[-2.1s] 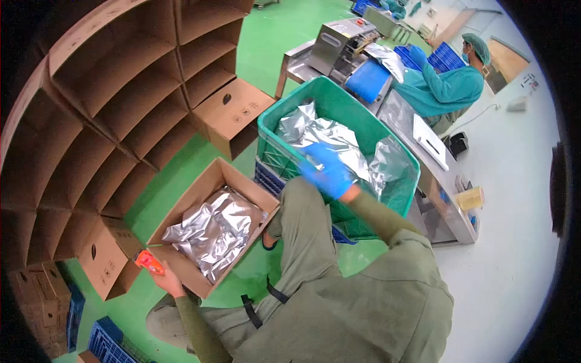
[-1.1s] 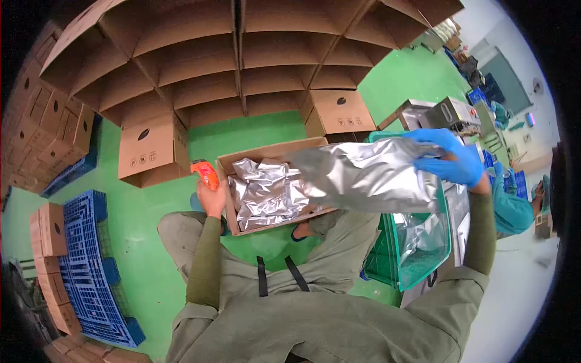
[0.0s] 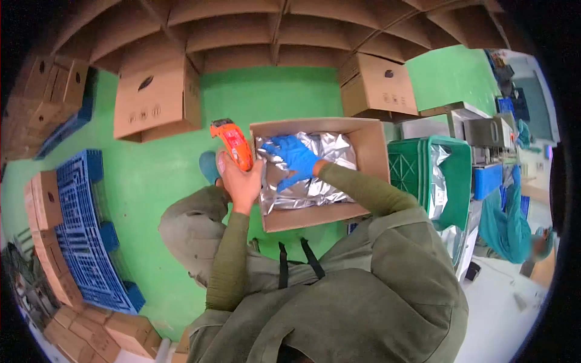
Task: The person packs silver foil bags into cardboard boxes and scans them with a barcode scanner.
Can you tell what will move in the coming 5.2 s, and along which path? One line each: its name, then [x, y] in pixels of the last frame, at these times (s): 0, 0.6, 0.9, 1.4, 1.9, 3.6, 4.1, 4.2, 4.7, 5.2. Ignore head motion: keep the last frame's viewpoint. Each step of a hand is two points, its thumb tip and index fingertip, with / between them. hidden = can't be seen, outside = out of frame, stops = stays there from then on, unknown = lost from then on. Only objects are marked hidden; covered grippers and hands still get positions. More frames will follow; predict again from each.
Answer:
orange tape dispenser: [234, 144] [241, 144] [232, 147] [245, 211] [298, 139] [326, 180] [285, 209] [281, 210] [252, 228] [237, 179]
cardboard box: [320, 173] [321, 175] [321, 172] [310, 176] [325, 179] [305, 173] [312, 176] [311, 178] [313, 181] [302, 174]
silver foil bag: [307, 171] [311, 174] [326, 184] [326, 184] [326, 184] hidden hidden hidden hidden hidden
left hand: [258, 164]/[235, 155] [261, 156]/[236, 144] [257, 162]/[235, 153] [282, 212]/[263, 201] [318, 162]/[299, 139] [327, 185]/[314, 185] [282, 215]/[271, 215] [279, 216]/[269, 218] [250, 213]/[242, 227] [239, 179]/[246, 185]
right hand: [281, 187]/[265, 144] [325, 195]/[321, 167] [381, 171]/[401, 156] [318, 182]/[340, 147] [312, 207]/[338, 163] [352, 143]/[352, 140] [338, 132]/[354, 135] [326, 134]/[357, 126] [259, 200]/[283, 170] [350, 159]/[359, 165]

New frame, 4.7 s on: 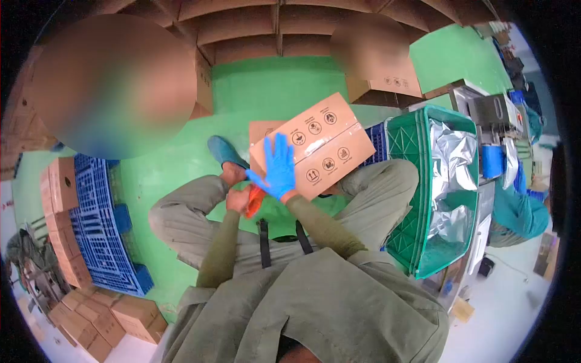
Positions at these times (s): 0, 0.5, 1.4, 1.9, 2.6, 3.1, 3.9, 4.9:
orange tape dispenser: [254, 199] [239, 148] [222, 120] [202, 121] [208, 116] [206, 110] stops
silver foil bag: hidden hidden hidden hidden [469, 156] [499, 120] [315, 159] hidden
silver foil bag: hidden hidden hidden hidden hidden hidden [438, 173] [438, 210]
left hand: [253, 183]/[245, 199] [240, 147]/[247, 155] [219, 123]/[227, 129] [200, 143]/[207, 134] [237, 137]/[218, 119] [236, 128]/[221, 123] [231, 125]/[214, 109] [230, 124]/[211, 104]
right hand: [258, 165]/[281, 136] [346, 129]/[359, 138] unknown

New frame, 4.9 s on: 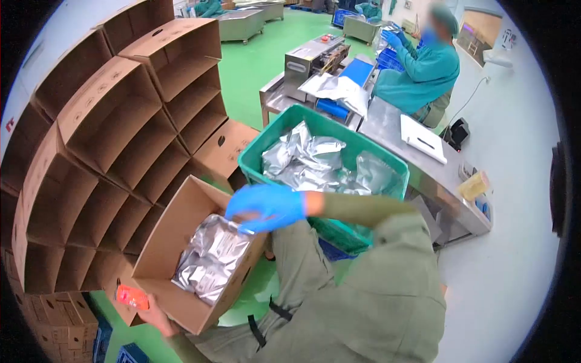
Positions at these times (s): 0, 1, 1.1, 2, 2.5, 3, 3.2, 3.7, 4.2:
cardboard box: [200, 254] [199, 252] [195, 255] [206, 265] [206, 253] [202, 253] [191, 261] [175, 270] [210, 258]
silver foil bag: hidden [188, 268] [202, 267] [202, 267] hidden hidden hidden hidden hidden
silver foil bag: hidden hidden [290, 173] [181, 161] [215, 241] hidden hidden hidden hidden
silver foil bag: hidden hidden hidden [276, 198] [307, 183] [200, 267] [210, 267] [208, 266] [210, 258]
right hand: [245, 231]/[235, 219] [203, 281]/[196, 272] [214, 234]/[204, 226] [197, 176]/[171, 151] [317, 189]/[321, 172] [201, 240]/[181, 232] [220, 247]/[206, 234] [220, 253]/[191, 237] [313, 156]/[312, 142]

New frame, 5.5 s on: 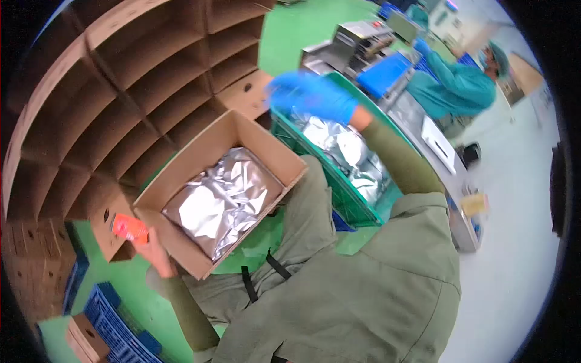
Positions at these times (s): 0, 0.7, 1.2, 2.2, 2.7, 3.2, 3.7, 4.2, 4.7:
orange tape dispenser: [131, 228] [130, 228] [129, 228] [212, 160] [139, 171] [196, 187] [218, 221] [226, 213] [232, 194]
cardboard box: [221, 193] [221, 188] [221, 196] [224, 192] [237, 193] [224, 190] [228, 194] [225, 196] [234, 197]
silver foil bag: [340, 147] [334, 121] [193, 150] [233, 196] [217, 193] hidden hidden hidden hidden
left hand: [150, 229]/[140, 225] [149, 224]/[133, 220] [151, 225]/[135, 224] [230, 183]/[212, 181] [173, 187]/[146, 180] [197, 195]/[203, 192] [217, 232]/[217, 229] [222, 225]/[219, 227] [228, 198]/[225, 208]
right hand: [275, 100]/[270, 93] [338, 113]/[348, 88] [226, 150]/[201, 106] [257, 216]/[235, 171] [257, 222]/[237, 173] [216, 185]/[207, 157] [228, 176]/[229, 187] [242, 151]/[239, 162] [255, 140]/[264, 138]

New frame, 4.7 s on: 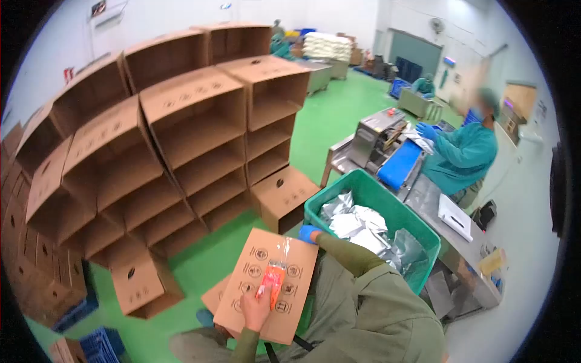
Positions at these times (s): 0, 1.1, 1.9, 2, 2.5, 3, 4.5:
orange tape dispenser: [271, 283] [244, 353] [187, 304] [184, 303] [187, 320] hidden [212, 315]
cardboard box: [214, 296] [214, 296] [214, 296] [214, 296] [192, 306] [172, 314] hidden
cardboard box: [267, 285] [264, 299] [253, 283] [254, 280] [241, 284] [159, 352] [139, 320]
cardboard box: hidden hidden hidden hidden hidden [187, 310] [140, 343]
left hand: [269, 286]/[264, 294] [234, 346]/[241, 346] [207, 304]/[195, 303] [205, 302]/[191, 302] [211, 318]/[195, 320] outside [222, 315]/[209, 312]
right hand: [289, 236]/[297, 234] [246, 315]/[258, 283] [295, 249]/[298, 252] [296, 242]/[292, 251] [292, 283]/[305, 274] [197, 330]/[208, 324] [329, 227]/[318, 194]

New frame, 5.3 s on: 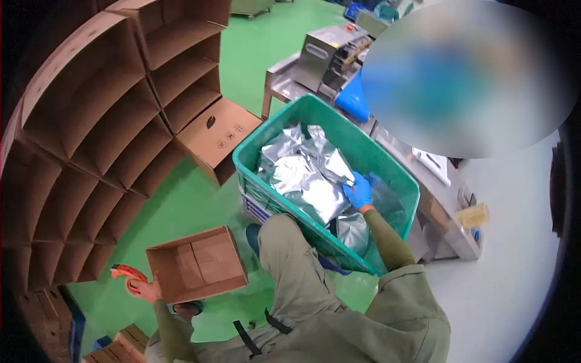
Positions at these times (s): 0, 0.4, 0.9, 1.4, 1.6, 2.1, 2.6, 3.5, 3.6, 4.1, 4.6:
orange tape dispenser: [129, 274] [163, 296] [165, 295] [160, 294] [159, 293] [164, 293] [162, 296] stops
cardboard box: [196, 265] [207, 264] [202, 256] [205, 262] [206, 260] [207, 260] [205, 260] [202, 261] [204, 259] [206, 261] [198, 276]
silver foil bag: [330, 163] [302, 157] [202, 274] [202, 274] [202, 274] [202, 274] hidden hidden hidden hidden hidden
silver foil bag: hidden hidden [374, 223] [359, 209] [357, 189] [203, 248] [214, 255] hidden hidden hidden hidden
silver foil bag: hidden hidden hidden hidden hidden hidden [334, 192] [203, 266] stops
silver foil bag: hidden hidden hidden hidden hidden hidden hidden hidden [309, 201] [316, 187] [206, 275]
left hand: [153, 274]/[132, 278] [175, 289]/[168, 295] [176, 289]/[165, 292] [171, 288]/[158, 291] [174, 287]/[159, 291] [175, 287]/[162, 291] [173, 289]/[160, 294] [171, 288]/[160, 294] [170, 286]/[158, 292] [172, 289]/[161, 291] [174, 290]/[160, 296]
right hand: [342, 183]/[349, 170] [331, 161]/[311, 130] [208, 322]/[201, 301] [365, 198]/[372, 186] [379, 201]/[376, 192] [224, 270]/[215, 263] [337, 199]/[347, 173] [184, 298]/[179, 281] [194, 310]/[191, 292] [315, 204]/[328, 188] [213, 254]/[215, 245]

